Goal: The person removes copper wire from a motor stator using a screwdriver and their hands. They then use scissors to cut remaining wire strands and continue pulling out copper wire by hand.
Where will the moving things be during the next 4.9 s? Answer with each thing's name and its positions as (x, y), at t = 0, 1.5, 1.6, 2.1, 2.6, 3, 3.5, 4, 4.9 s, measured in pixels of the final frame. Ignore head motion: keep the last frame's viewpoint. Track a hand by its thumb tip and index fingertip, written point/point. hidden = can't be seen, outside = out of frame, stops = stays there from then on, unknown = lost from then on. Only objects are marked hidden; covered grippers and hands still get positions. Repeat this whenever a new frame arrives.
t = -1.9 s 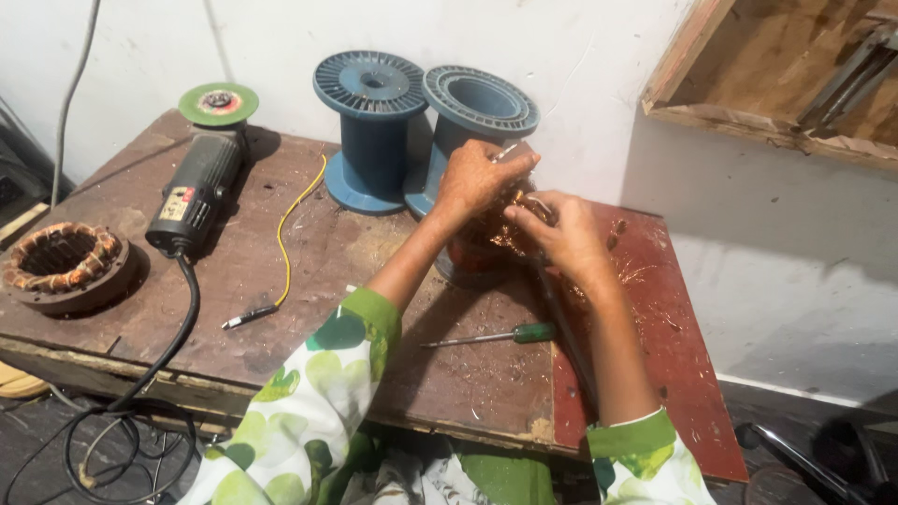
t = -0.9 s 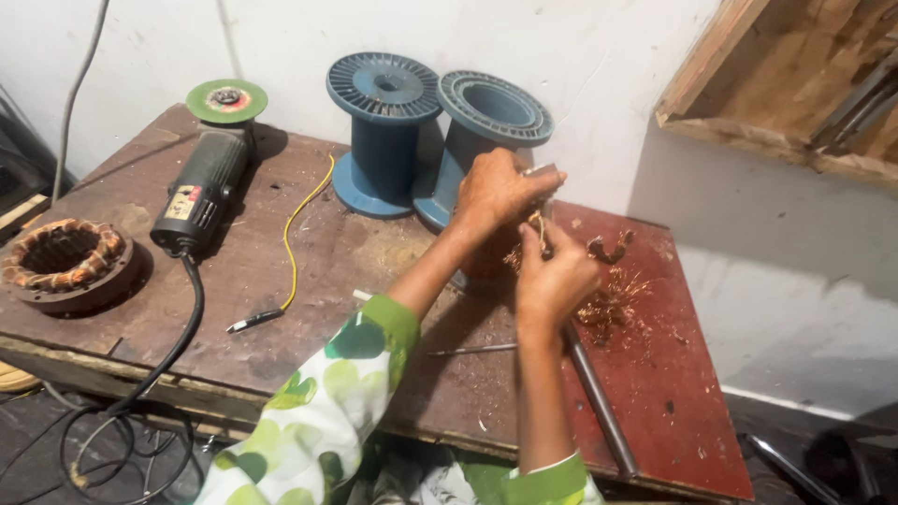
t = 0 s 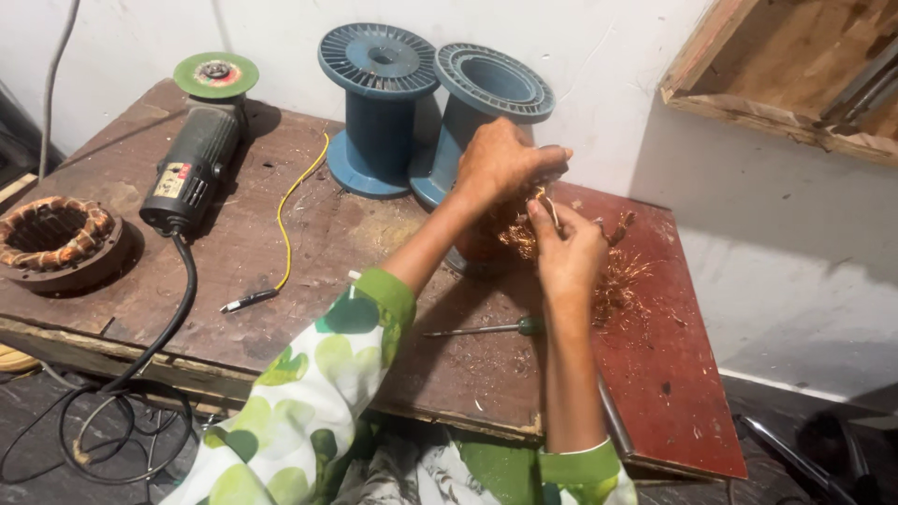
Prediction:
left hand: (563, 158)/(534, 172) (560, 157)/(528, 180) (562, 161)/(533, 181) (557, 174)/(536, 183) (563, 174)/(531, 190) (533, 215)/(520, 155) (529, 196)/(516, 156) (529, 197)/(516, 155) (520, 198)/(513, 154)
right hand: (533, 207)/(539, 203) (536, 219)/(538, 216) (532, 217)/(543, 218) (523, 224)/(522, 210) (518, 223)/(528, 219) (520, 226)/(530, 218) (528, 229)/(542, 217) (556, 206)/(550, 211) (580, 176)/(555, 199)

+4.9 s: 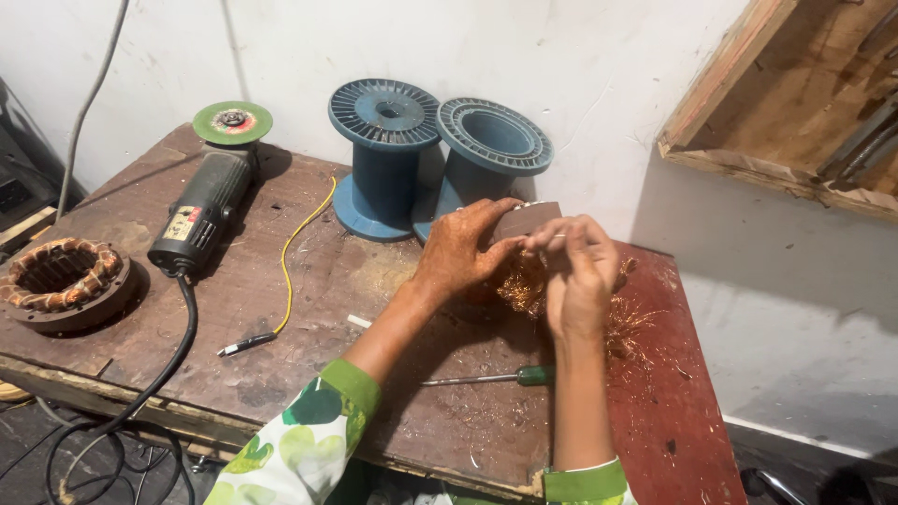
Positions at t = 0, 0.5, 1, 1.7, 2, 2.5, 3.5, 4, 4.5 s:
motor stator with frayed copper wire: (518, 245) (518, 246) (516, 243) (513, 236) (512, 237) (507, 238) (497, 247) (494, 253) (501, 239)
left hand: (521, 242)/(514, 199) (522, 238)/(514, 202) (522, 238)/(513, 200) (524, 253)/(495, 257) (510, 244)/(495, 243) (515, 266)/(488, 257) (507, 281)/(493, 262) (503, 270)/(481, 255) (516, 252)/(505, 183)
right hand: (580, 223)/(555, 245) (583, 251)/(562, 281) (615, 282)/(607, 269) (522, 292)/(529, 260) (544, 244)/(574, 209) (508, 213)/(506, 190) (488, 196)/(498, 213) (479, 188)/(491, 200) (525, 188)/(519, 182)

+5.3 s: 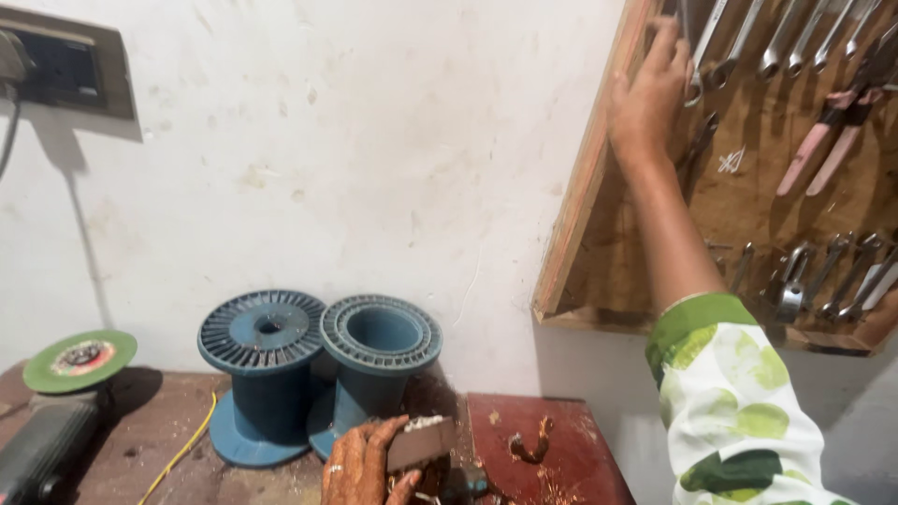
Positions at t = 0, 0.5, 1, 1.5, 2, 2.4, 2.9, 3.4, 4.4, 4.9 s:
motor stator with frayed copper wire: (413, 463) (414, 449) (415, 441) (416, 433) (421, 398) (418, 406) (407, 442) (407, 455) (411, 446) (411, 446)
pink-handled scissors: hidden hidden outside outside outside (654, 33) (477, 350) (487, 398) (519, 406) (532, 431)
left hand: (418, 471)/(399, 418) (421, 456)/(406, 399) (420, 445)/(404, 397) (422, 440)/(407, 388) (434, 395)/(414, 355) (423, 409)/(407, 364) (438, 417)/(411, 337) (445, 427)/(387, 350) (440, 430)/(441, 422) (437, 448)/(454, 449)
right hand: (618, 68)/(648, 13) (625, 35)/outside (632, 24)/outside outside outside/(651, 25) (648, 106)/(633, 117) (545, 385)/(541, 375) (570, 413)/(569, 389) (506, 474)/(474, 446) outside/(469, 491)

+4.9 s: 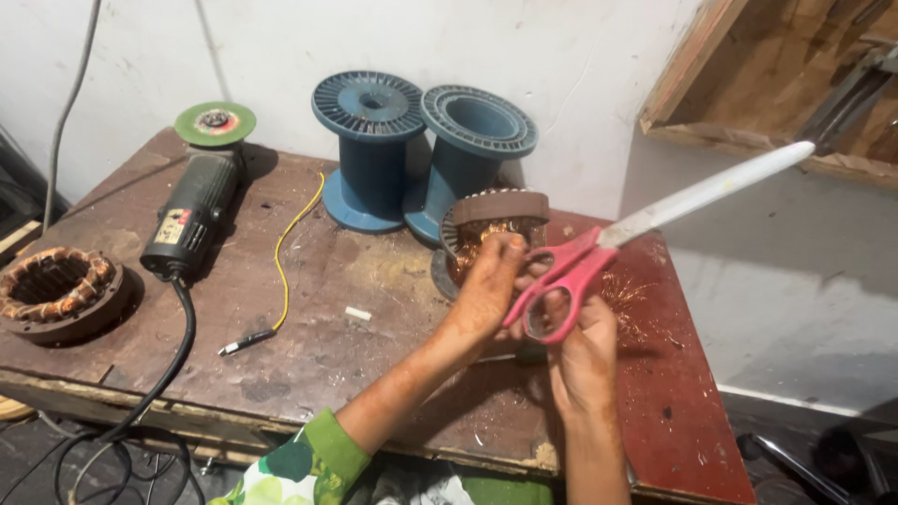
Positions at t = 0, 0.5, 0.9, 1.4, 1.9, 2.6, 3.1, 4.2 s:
pink-handled scissors: (609, 237) (599, 254) (573, 243) (563, 230) (574, 225) (593, 225) (578, 240) (546, 237)
left hand: (516, 240)/(529, 247) (482, 245)/(518, 230) (500, 221)/(500, 217) (496, 178)/(496, 165) (488, 161)/(489, 157) (506, 165)/(506, 159) stops
right hand: (548, 297)/(539, 278) (572, 295)/(586, 290) (568, 283)/(578, 279) (564, 281)/(599, 262) (583, 278)/(615, 257) (604, 279)/(641, 251) (600, 292)/(628, 260) (546, 275)/(586, 262)

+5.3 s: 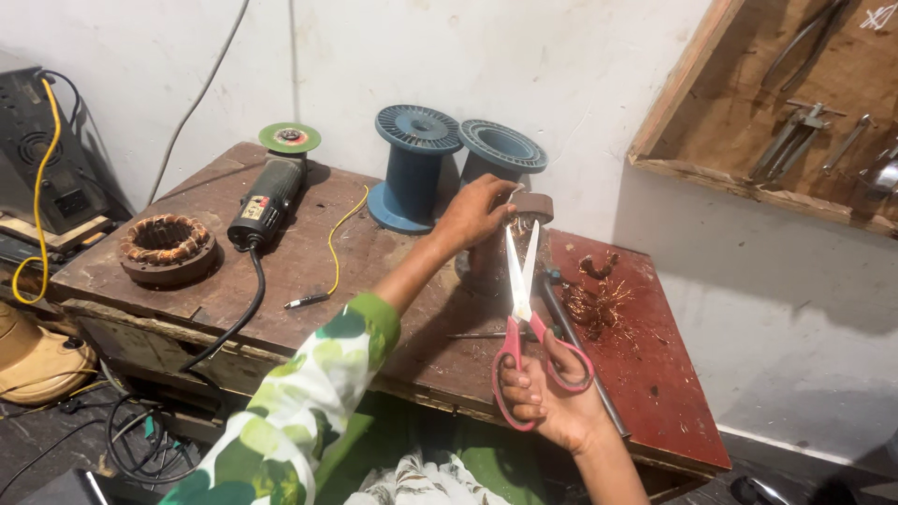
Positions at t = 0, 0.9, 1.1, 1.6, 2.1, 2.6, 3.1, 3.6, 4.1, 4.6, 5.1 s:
pink-handled scissors: (522, 310) (518, 303) (514, 293) (522, 286) (526, 266) (550, 246) (648, 224) outside (619, 185) (566, 172) (592, 199)
left hand: (514, 207)/(514, 185) (523, 207)/(517, 205) (523, 208)/(518, 204) (522, 207)/(518, 204) (522, 210)/(519, 204) (522, 224)/(518, 215) (520, 220)/(518, 215) (519, 240)/(515, 233) (548, 243)/(542, 184) (542, 221)/(543, 236) (543, 236)/(534, 256)
right hand: (555, 331)/(517, 363) (551, 319)/(504, 344) (538, 317)/(491, 339) (554, 310)/(492, 331) (540, 280)/(496, 304) (574, 265)/(532, 266) (608, 260)/(600, 263) outside (662, 162)/(653, 153) (605, 126)/(594, 124) (650, 183)/(638, 175)

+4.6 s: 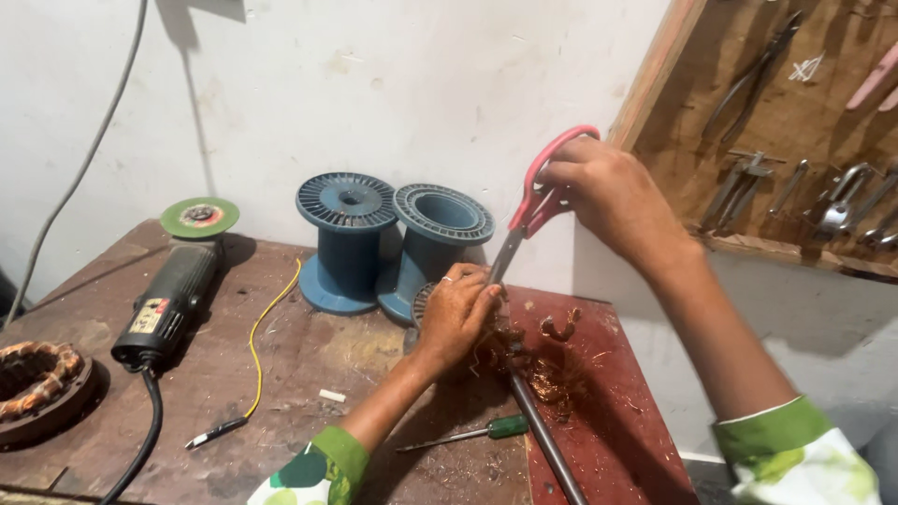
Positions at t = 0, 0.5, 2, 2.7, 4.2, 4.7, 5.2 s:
pink-handled scissors: (515, 234) (546, 267) outside outside outside hidden hidden
left hand: (495, 287)/(499, 300) (498, 302)/(492, 321) (494, 278)/(495, 307) (498, 278)/(499, 306) (500, 284)/(502, 314) (501, 276)/(499, 307) (512, 274)/(510, 270)
right hand: (551, 185)/(539, 184) (604, 246)/(591, 240) outside outside outside (548, 135)/(594, 117) (461, 334)/(430, 224)

